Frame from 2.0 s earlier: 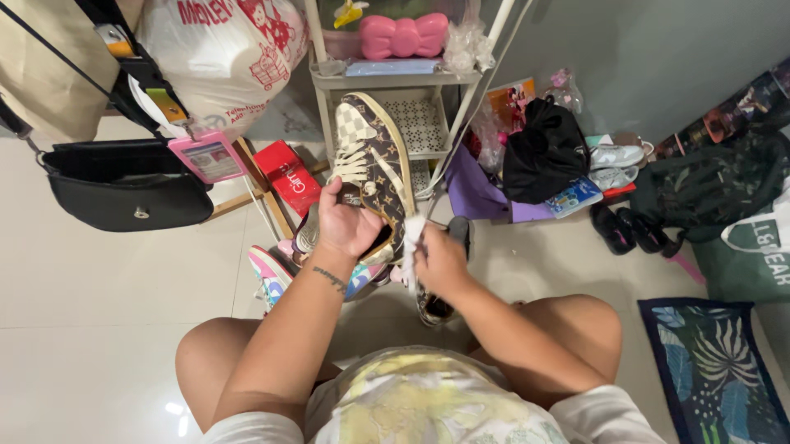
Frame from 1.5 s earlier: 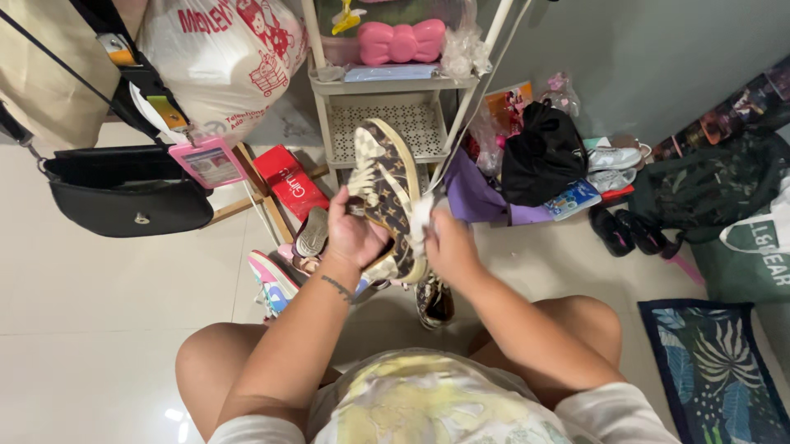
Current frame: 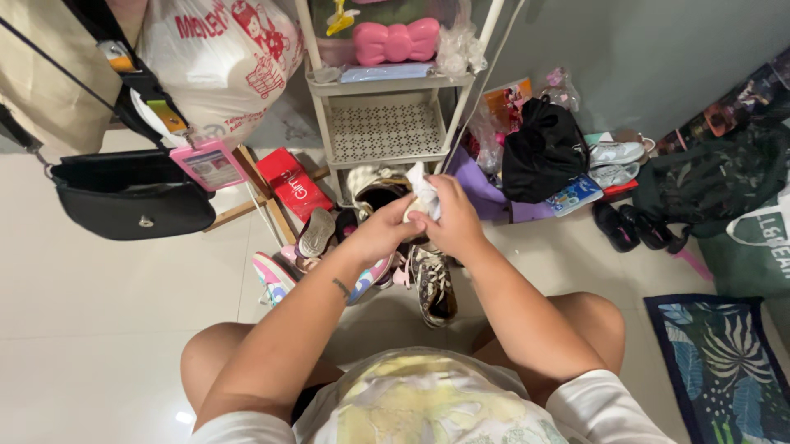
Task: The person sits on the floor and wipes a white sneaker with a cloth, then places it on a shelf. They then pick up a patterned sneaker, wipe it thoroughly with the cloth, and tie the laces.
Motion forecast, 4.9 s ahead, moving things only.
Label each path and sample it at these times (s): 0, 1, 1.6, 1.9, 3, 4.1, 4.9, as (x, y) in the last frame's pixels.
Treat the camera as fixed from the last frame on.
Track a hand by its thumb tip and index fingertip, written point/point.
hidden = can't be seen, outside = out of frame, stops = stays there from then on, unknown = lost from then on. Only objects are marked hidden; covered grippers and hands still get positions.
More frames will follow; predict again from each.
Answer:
brown and cream patterned sneaker: (385, 195) (419, 215) (396, 217) (409, 226) (402, 195) (428, 195) (413, 200)
white wiping cloth: (422, 194) (435, 184) (429, 237) (424, 186) (419, 215) (408, 202) (437, 215)
left hand: (424, 224)/(431, 196) (404, 204)/(387, 167) (363, 182)/(348, 164) (380, 193)/(371, 174) (363, 190)/(358, 172) (383, 193)/(393, 172) (364, 177)/(361, 145)
right hand: (415, 213)/(433, 180) (443, 196)/(441, 192) (437, 247)/(439, 232) (433, 199)/(434, 178) (421, 220)/(421, 204) (421, 206)/(412, 195) (412, 249)/(430, 210)

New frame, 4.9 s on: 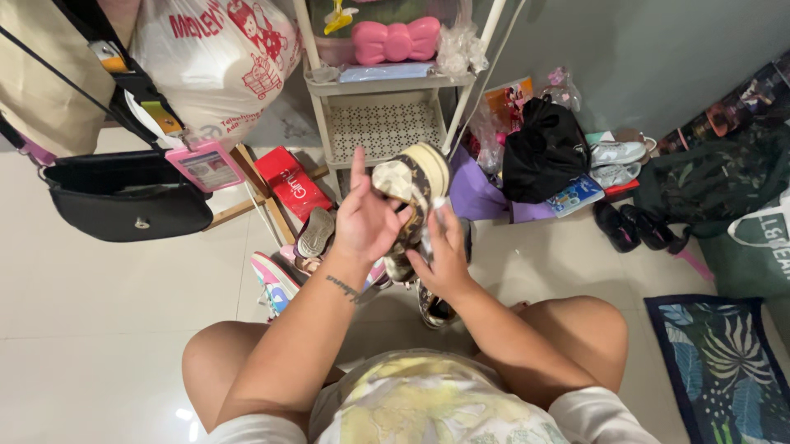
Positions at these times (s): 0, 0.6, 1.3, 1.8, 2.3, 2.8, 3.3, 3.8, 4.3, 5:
brown and cream patterned sneaker: (413, 201) (440, 172) (416, 194) (411, 231) (414, 237) (409, 228) (413, 237) (410, 231) (418, 239) (415, 246)
white wiping cloth: (437, 216) (426, 211) (414, 205) (463, 202) (426, 137) (476, 170) (426, 150) (428, 188) (434, 165) (431, 202)
left hand: (365, 177)/(361, 146) (435, 207)/(438, 156) (410, 203)/(409, 200) (383, 187)/(398, 180) (392, 188)/(408, 185) (380, 181)/(395, 177) (386, 180)/(401, 178) (383, 184)/(397, 178) (398, 192)/(415, 191) (401, 205)/(416, 201)
right hand: (412, 249)/(431, 211) (441, 208)/(473, 177) (418, 220)/(412, 190) (462, 233)/(458, 215) (427, 188)/(418, 167) (482, 186)/(483, 165) (433, 222)/(416, 174) (433, 215)/(423, 194) (445, 174)/(436, 156) (436, 206)/(431, 189)

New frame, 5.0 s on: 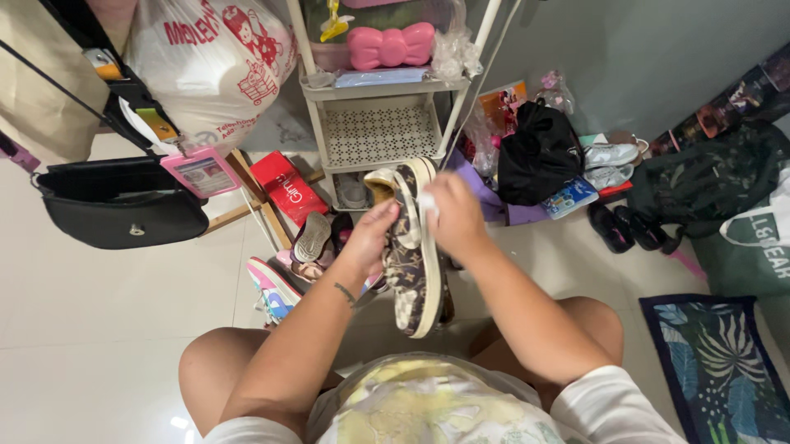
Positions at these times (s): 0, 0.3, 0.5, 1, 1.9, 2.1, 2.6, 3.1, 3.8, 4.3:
brown and cream patterned sneaker: (411, 247) (407, 253) (391, 232) (402, 226) (408, 201) (411, 205) (408, 205) (403, 214) (395, 221) (385, 232)
white wiping cloth: (426, 202) (421, 171) (407, 232) (417, 190) (496, 208) (495, 190) (431, 204) (460, 167) (425, 227) (396, 206)
left hand: (396, 206)/(412, 202) (401, 208)/(412, 198) (370, 190)/(382, 182) (375, 185)/(387, 177) (363, 184)/(374, 180) (396, 213)/(407, 215) (391, 204)/(411, 206) (400, 218)/(414, 219) (385, 209)/(408, 214) (418, 239)/(426, 226)
right hand: (431, 207)/(425, 189) (428, 183)/(419, 162) (415, 245)/(405, 224) (420, 198)/(414, 180) (460, 221)/(476, 193) (464, 205)/(476, 179) (437, 224)/(424, 200) (464, 198)/(458, 169) (431, 245)/(426, 215) (405, 221)/(393, 206)

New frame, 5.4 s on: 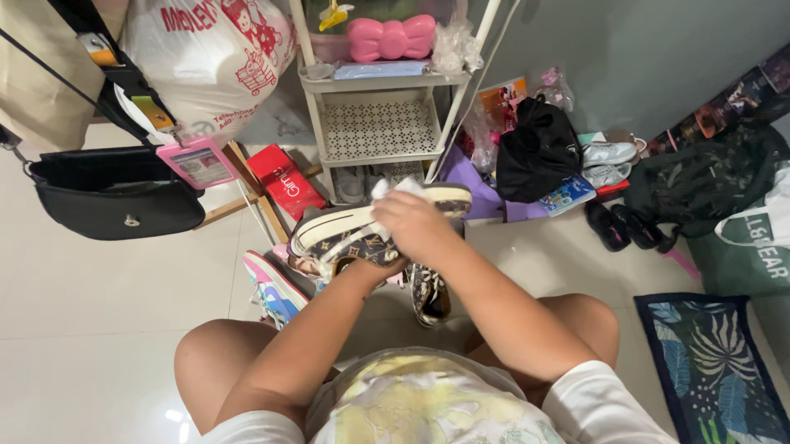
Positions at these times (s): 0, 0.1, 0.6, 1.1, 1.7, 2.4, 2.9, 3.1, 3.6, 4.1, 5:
brown and cream patterned sneaker: (370, 229) (370, 232) (388, 213) (400, 222) (399, 211) (404, 200) (411, 202) (415, 197) (416, 193) (418, 207) (463, 232)
white wiping cloth: (395, 192) (394, 193) (453, 170) (465, 182) (429, 192) (424, 200) (442, 189) (454, 192) (459, 205) (466, 201) (508, 226)
left hand: (414, 248)/(413, 222) (410, 246)/(415, 228) (396, 212)/(409, 218) (391, 211)/(411, 214) (382, 192)/(407, 191) (379, 183)/(417, 185) (414, 254)/(423, 236) (391, 234)/(371, 202) (397, 221)/(388, 203) (379, 202)/(390, 206) (425, 208)/(425, 212)
right hand: (395, 220)/(380, 210) (397, 222)/(379, 213) (460, 195)/(457, 172) (472, 170)/(462, 164) (433, 213)/(436, 182) (412, 248)/(424, 190) (446, 218)/(444, 192) (451, 209)/(455, 196) (448, 209)/(461, 207) (454, 208)/(463, 201) (500, 224)/(490, 215)

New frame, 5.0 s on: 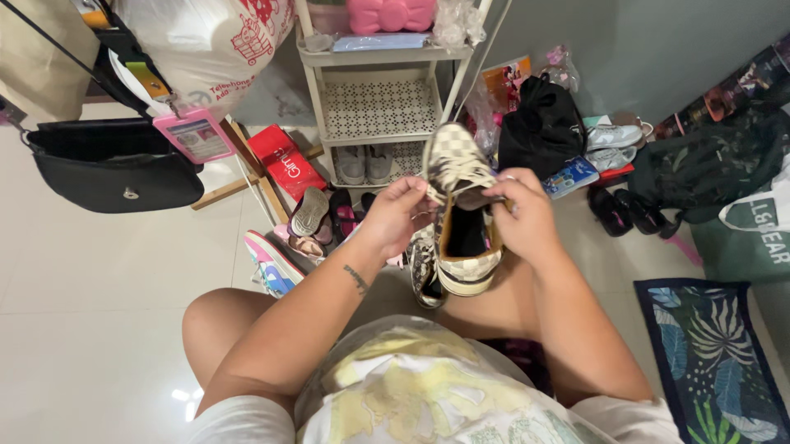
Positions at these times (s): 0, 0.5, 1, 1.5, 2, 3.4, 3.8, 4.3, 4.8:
brown and cream patterned sneaker: (462, 210) (485, 247) (488, 253) (496, 252) (499, 252) (505, 264) (496, 258) (510, 260) (515, 262)
white wiping cloth: (507, 203) (505, 214) (503, 224) (501, 234) (498, 237) (430, 163) (409, 105) stops
left hand: (423, 185)/(423, 189) (452, 211)/(454, 217) (458, 205)/(461, 210) (463, 222)/(464, 226) (463, 233)/(466, 236) (474, 253)/(473, 253) (469, 249)/(471, 248) (467, 225)/(473, 222) (485, 226)/(486, 230)
right hand: (499, 201)/(489, 191) (508, 250)/(511, 234) (466, 241)/(480, 230) (480, 232)/(485, 227) (476, 236)/(480, 232) (436, 148)/(444, 141) (420, 119)/(425, 104) (487, 223)/(480, 208) (502, 240)/(507, 234)

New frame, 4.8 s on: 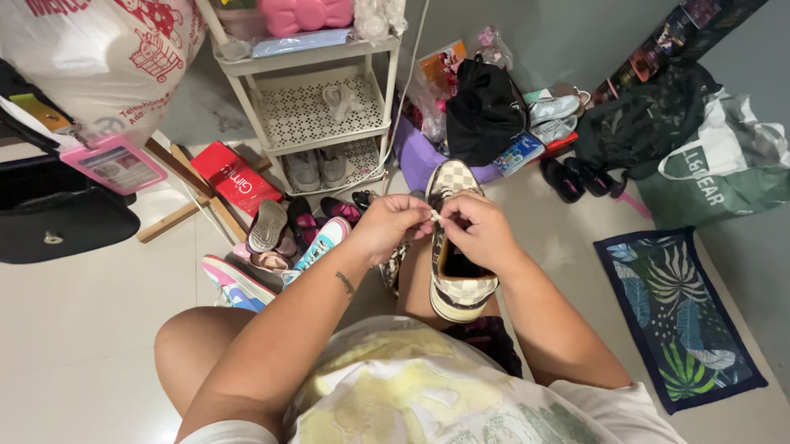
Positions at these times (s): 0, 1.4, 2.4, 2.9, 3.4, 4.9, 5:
left hand: (427, 211)/(429, 214) (410, 222)/(421, 199) (407, 189)/(410, 192) (418, 208)/(416, 199) (415, 201)/(420, 204) (438, 214)/(440, 215) (431, 213)/(436, 213)
right hand: (443, 222)/(446, 215) (446, 234)/(438, 223) (419, 216)/(424, 203) (429, 205)/(431, 202) (428, 213)/(428, 203) (462, 191)/(469, 181) (472, 186)/(480, 173)

